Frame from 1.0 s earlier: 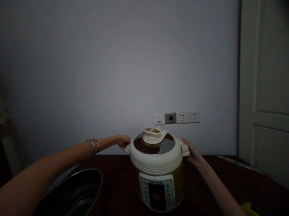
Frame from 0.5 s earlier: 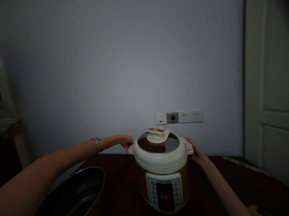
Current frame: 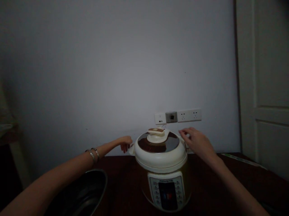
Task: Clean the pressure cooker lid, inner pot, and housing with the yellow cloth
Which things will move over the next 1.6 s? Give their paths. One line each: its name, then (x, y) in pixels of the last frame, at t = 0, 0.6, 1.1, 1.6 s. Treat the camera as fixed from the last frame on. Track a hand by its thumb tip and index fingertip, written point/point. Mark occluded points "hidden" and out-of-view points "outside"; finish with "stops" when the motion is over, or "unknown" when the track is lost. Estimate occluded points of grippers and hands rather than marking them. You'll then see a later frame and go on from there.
white-rimmed pressure cooker lid: (160, 148) (159, 145) (160, 134) (160, 135)
right hand: (180, 133)/(181, 135) (154, 133)/(154, 129) (159, 122)/(158, 119) (158, 123)/(158, 121)

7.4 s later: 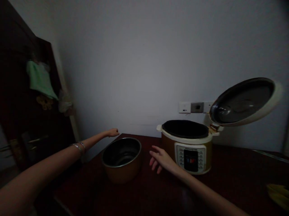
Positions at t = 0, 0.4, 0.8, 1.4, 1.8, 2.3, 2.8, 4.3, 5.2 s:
inner pot with dark interior: (122, 158) (123, 158) (122, 159) (160, 187) outside outside outside (230, 214) (230, 214)
yellow and grey cloth: (280, 196) (280, 196) (280, 196) (280, 196) (280, 196) (280, 196) (280, 196) outside (215, 151)
left hand: (122, 134)/(119, 134) (108, 148)/(108, 152) (106, 153)/(104, 155) (128, 165)/(125, 167) (156, 179)/(150, 183) (166, 186)/(159, 190) (171, 195)/(162, 200) (182, 135)/(180, 144) (206, 147)/(205, 140)
right hand: (150, 152)/(152, 146) (139, 153)/(143, 151) (137, 154)/(137, 152) (195, 176)/(190, 164) (262, 215)/(242, 192) (266, 215)/(246, 194) outside/(251, 197) outside (217, 153)/(209, 140)

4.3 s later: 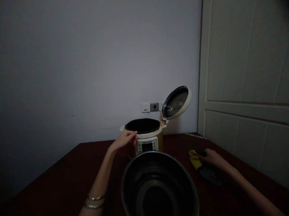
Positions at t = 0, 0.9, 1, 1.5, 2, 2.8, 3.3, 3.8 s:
inner pot with dark interior: (159, 187) (159, 187) (159, 187) (159, 187) (159, 187) (159, 187) (161, 196) (161, 198)
yellow and grey cloth: (202, 163) (153, 139) (150, 138) (155, 149) (155, 152) (154, 145) (148, 195) hidden
left hand: (138, 132)/(137, 142) (152, 138)/(153, 132) (148, 137)/(150, 132) (153, 144)/(154, 141) (153, 150)/(156, 145) (144, 140)/(147, 135) (147, 156)/(141, 158) (147, 152)/(145, 159)
right hand: (201, 157)/(201, 156) (157, 141)/(153, 132) (159, 147)/(152, 132) (162, 157)/(154, 124) (164, 137)/(162, 133) (160, 154)/(152, 144) (161, 208)/(155, 204) unknown

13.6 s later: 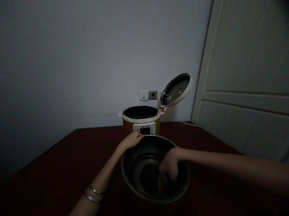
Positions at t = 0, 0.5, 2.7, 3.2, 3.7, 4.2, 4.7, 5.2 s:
yellow and grey cloth: (163, 183) (138, 177) (148, 162) (154, 186) (143, 164) (153, 178) (140, 164) (157, 181)
right hand: (174, 183)/(174, 194) (150, 185)/(145, 193) (157, 162)/(153, 170) (173, 193)/(170, 208) (153, 165)/(148, 173) (171, 191)/(165, 196) (147, 174)/(144, 175) (172, 194)/(167, 191)

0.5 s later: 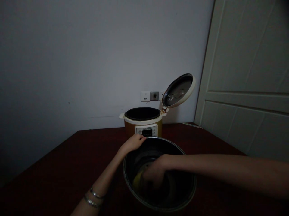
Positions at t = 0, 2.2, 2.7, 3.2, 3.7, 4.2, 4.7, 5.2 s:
yellow and grey cloth: (140, 180) (151, 165) (157, 190) (145, 167) (156, 182) (143, 167) (161, 185) (138, 174)
right hand: (153, 189)/(148, 197) (159, 165)/(155, 173) (177, 198)/(174, 215) (156, 168)/(150, 176) (175, 197)/(169, 202) (149, 177)/(147, 178) (177, 200)/(170, 196) (151, 177)/(145, 179)

